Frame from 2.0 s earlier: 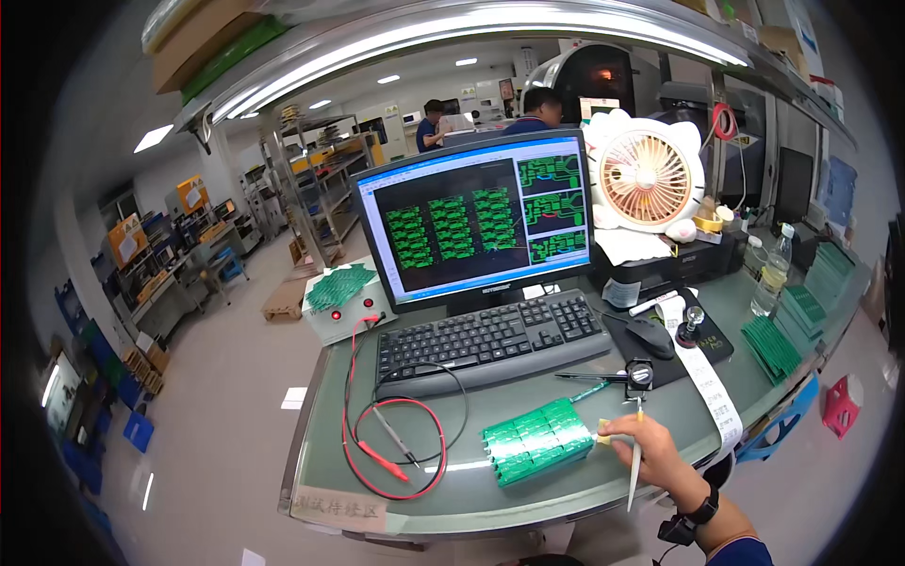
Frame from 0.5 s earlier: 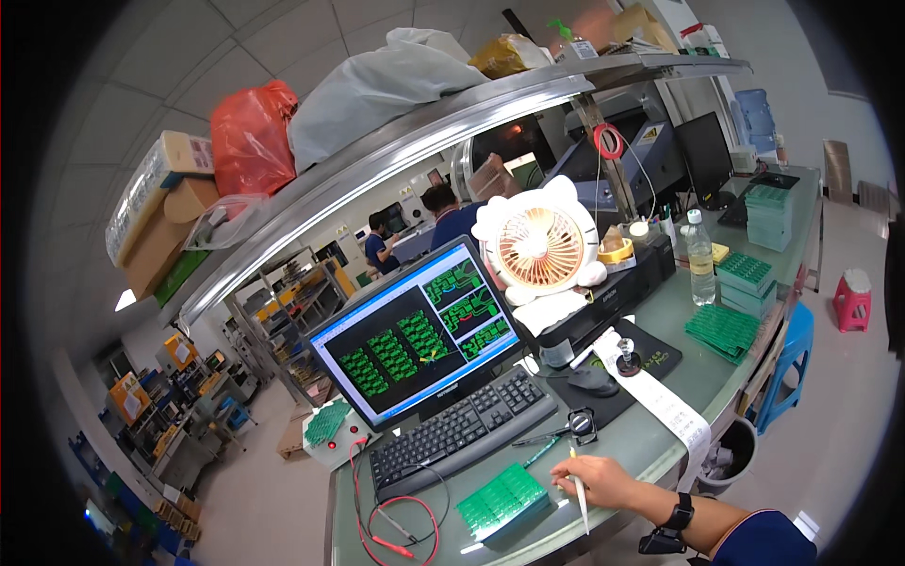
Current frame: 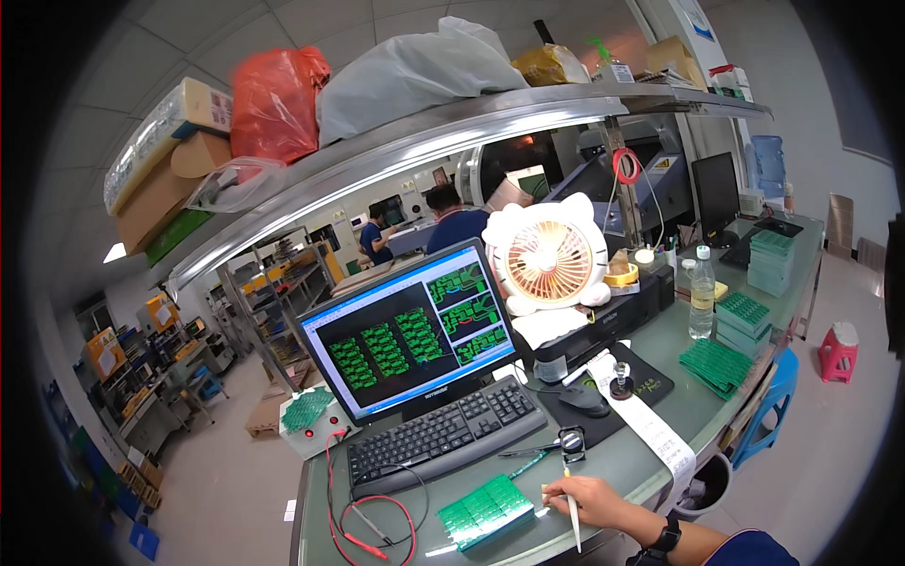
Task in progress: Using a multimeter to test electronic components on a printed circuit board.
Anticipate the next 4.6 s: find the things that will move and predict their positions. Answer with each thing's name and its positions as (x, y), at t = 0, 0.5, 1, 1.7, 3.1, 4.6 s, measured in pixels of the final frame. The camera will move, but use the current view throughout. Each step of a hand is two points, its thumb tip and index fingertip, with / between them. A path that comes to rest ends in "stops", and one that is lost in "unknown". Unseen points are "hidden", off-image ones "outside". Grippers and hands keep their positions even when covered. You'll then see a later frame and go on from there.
white and yellow pen-shaped knife: (573, 509) (595, 491) (548, 474) stops
right hand: (550, 504)/(548, 491) (565, 494)/(566, 479) (565, 486)/(574, 473) outside unknown

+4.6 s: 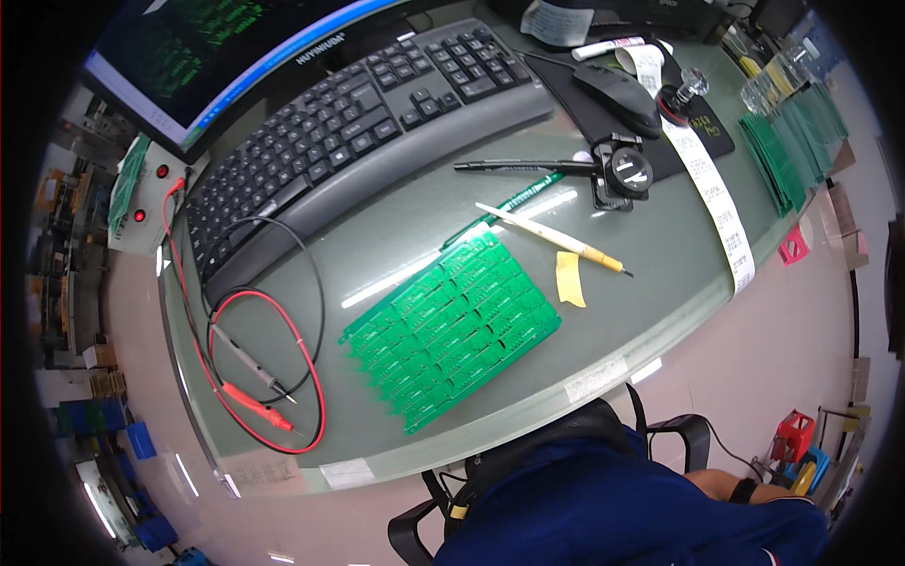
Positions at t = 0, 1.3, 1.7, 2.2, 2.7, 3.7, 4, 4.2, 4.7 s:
white and yellow pen-shaped knife: (556, 238) (556, 238) (556, 238) (514, 226) (569, 214) (477, 338) (443, 315) (432, 272) (369, 225)
red test probe: (259, 408) (259, 408) (259, 408) (219, 400) (202, 420) (198, 273) (202, 256) (217, 248) (208, 259)
grey test probe: (250, 362) (250, 362) (250, 362) (211, 368) (180, 404) (165, 265) (163, 261) (174, 258) (177, 258)
green circuit board panel: (451, 327) (451, 327) (451, 327) (451, 327) (451, 327) (440, 321) (430, 308) (429, 312) (404, 304)
stack of green circuit boards: (454, 334) (454, 334) (454, 334) (454, 334) (454, 334) (445, 343) (434, 331) (449, 332) (449, 332)
left hand: (425, 543)/(434, 542) (493, 514)/(480, 511) (276, 410)/(263, 392) (226, 389)/(194, 373) (174, 394)/(187, 402) (158, 245)/(188, 244) (170, 237)/(191, 222) (188, 229)/(217, 214) (171, 240)/(215, 211)
right hand: (657, 501)/(644, 500) (594, 481)/(585, 469) (614, 405)/(605, 386) (539, 226)/(542, 207) (596, 230)/(591, 206) (491, 377)/(470, 357) (444, 361)/(441, 336) (419, 350)/(415, 294) (398, 381)/(305, 305)

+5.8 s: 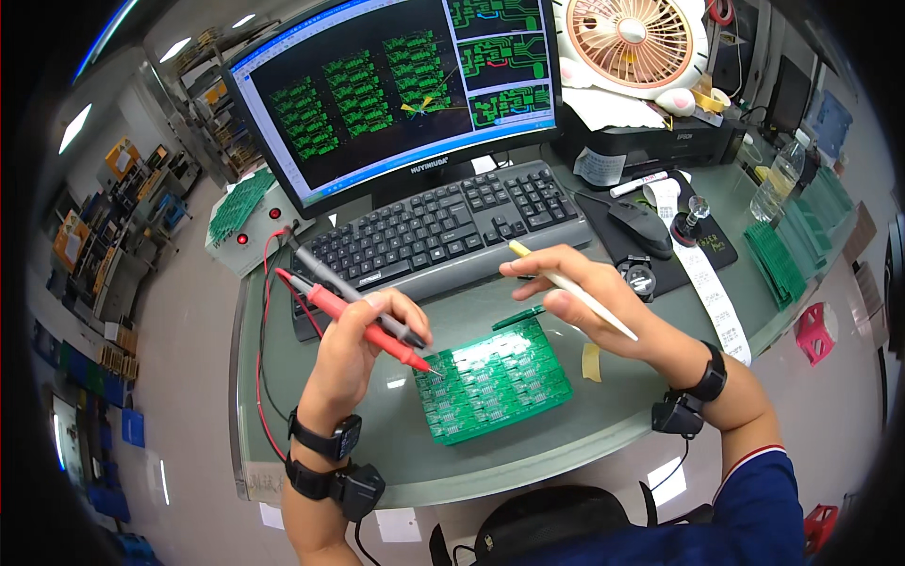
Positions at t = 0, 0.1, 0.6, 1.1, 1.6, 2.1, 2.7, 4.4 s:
white and yellow pen-shaped knife: (571, 289) (584, 287) (590, 300) (596, 331) (590, 338) (589, 340) (588, 344) (622, 371)
red test probe: (371, 330) (399, 343) (440, 361) (456, 374) (463, 378) (463, 378) (467, 390) (462, 379)
grey test probe: (356, 296) (401, 300) (594, 316) (610, 340) (608, 348) (609, 350) (612, 361) (454, 312)
left hand: (384, 296)/(430, 328) (434, 318)/(452, 364) (480, 349)/(485, 344) (500, 374)/(492, 349) (503, 383)/(491, 357) (503, 383)/(489, 358) (511, 394)/(493, 367) (506, 382)/(498, 364)
right hand: (541, 300)/(520, 276) (544, 284)/(515, 273) (557, 342)/(575, 328) (562, 376)/(577, 364) (557, 383)/(578, 370) (556, 385)/(578, 370) (554, 389)/(580, 375) (563, 409)/(575, 393)

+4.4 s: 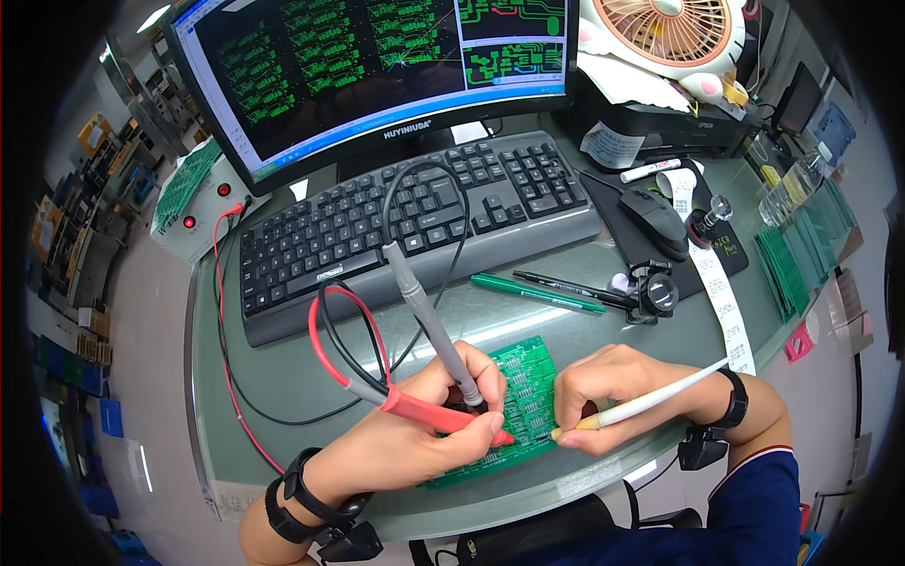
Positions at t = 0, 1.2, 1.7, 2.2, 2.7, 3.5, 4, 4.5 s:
white and yellow pen-shaped knife: (636, 405) (618, 400) (634, 408) (635, 404) (633, 404) (636, 431) (630, 470) (631, 468)
red test probe: (447, 419) (442, 368) (449, 423) stops
grey test probe: (436, 331) (469, 354) (436, 332) (432, 327) (435, 326) stops
left hand: (502, 424)/(492, 400) (510, 402)/(494, 367) (502, 428)/(491, 401) stops
right hand: (566, 448)/(580, 427) (565, 430)/(583, 401) (564, 449)/(578, 430) (564, 445)/(577, 425) (563, 446)/(577, 427) (560, 453)/(577, 435) (552, 460)/(578, 449) (555, 458)/(579, 450)

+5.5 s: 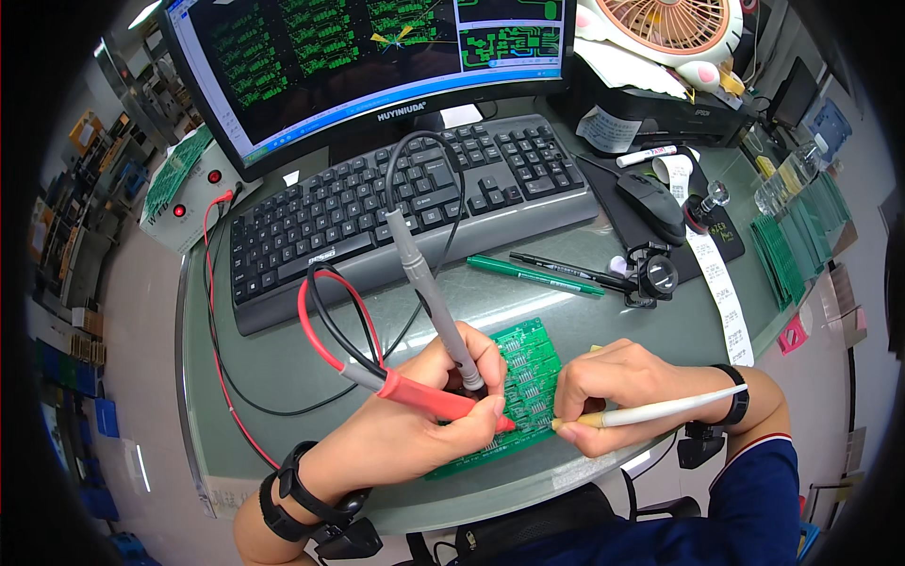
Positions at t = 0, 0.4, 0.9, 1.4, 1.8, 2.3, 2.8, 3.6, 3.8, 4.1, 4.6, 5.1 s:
white and yellow pen-shaped knife: (643, 412) (645, 416) (643, 418) (580, 242) (561, 388) (557, 399) (684, 364) (769, 258) (778, 302) (757, 381) (789, 356) (755, 350)
red test probe: hidden hidden (449, 403) (445, 366) (342, 323) (363, 318) (309, 366) (231, 409) (249, 426) (253, 432) stops
grey test probe: hidden hidden (438, 304) (418, 275) (320, 263) (353, 244) (282, 262) (224, 377) (235, 391) (247, 379) stops
green circuit board panel: (493, 398) (493, 398) (493, 398) (493, 398) (474, 408) (480, 404) (482, 383) (774, 253) (783, 260) stops
right hand: (565, 434)/(582, 415) (566, 433)/(584, 414) (565, 433)/(584, 417) (543, 210)/(537, 200) (544, 427)/(513, 348) (541, 441)/(522, 365) (602, 445)/(639, 288) (758, 254)/(776, 243) (769, 277)/(772, 271) (739, 369)/(741, 363) (770, 348)/(746, 344) (730, 348)/(728, 342)

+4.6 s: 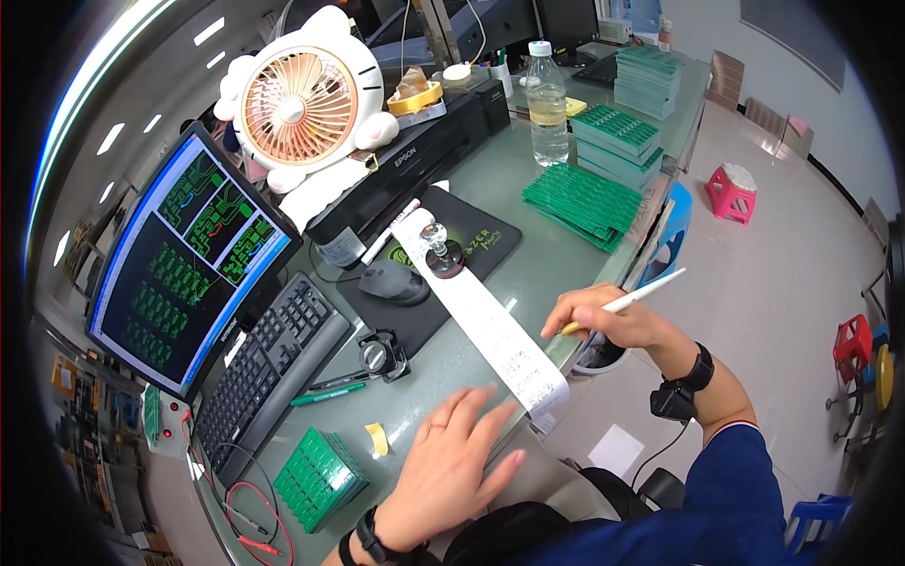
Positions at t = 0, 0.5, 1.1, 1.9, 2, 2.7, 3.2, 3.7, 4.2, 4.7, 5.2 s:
white and yellow pen-shaped knife: (622, 301) (573, 325) (593, 275) (344, 267) (342, 277) (320, 309) (327, 280) (327, 300) (336, 293) (306, 443) (282, 415)
red test probe: (259, 545) (259, 545) (259, 545) (259, 545) (259, 545) (259, 545) (259, 545) (259, 545) (259, 545) (244, 553) outside
grey test probe: (246, 518) (246, 518) (246, 518) (246, 518) (246, 518) (246, 518) (246, 518) (246, 518) (246, 518) (246, 534) (212, 541)
left hand: (521, 460)/(514, 412) (535, 436)/(521, 382) (529, 443)/(517, 388) (213, 449)/(214, 435) (217, 452)/(216, 438) (219, 453)/(216, 439) (213, 453)/(209, 438) (218, 448)/(212, 434) (263, 491)/(249, 486) (264, 549)/(236, 539) (226, 549)/(225, 541)
right hand: (574, 320)/(550, 330) (528, 349)/(532, 340) (542, 292)/(551, 288) (291, 271)/(305, 275) (304, 286)/(312, 280) (296, 319)/(301, 310) (306, 284)/(317, 278) (303, 308)/(311, 302) (310, 304)/(318, 296) (287, 457)/(284, 441) (269, 421)/(261, 413)

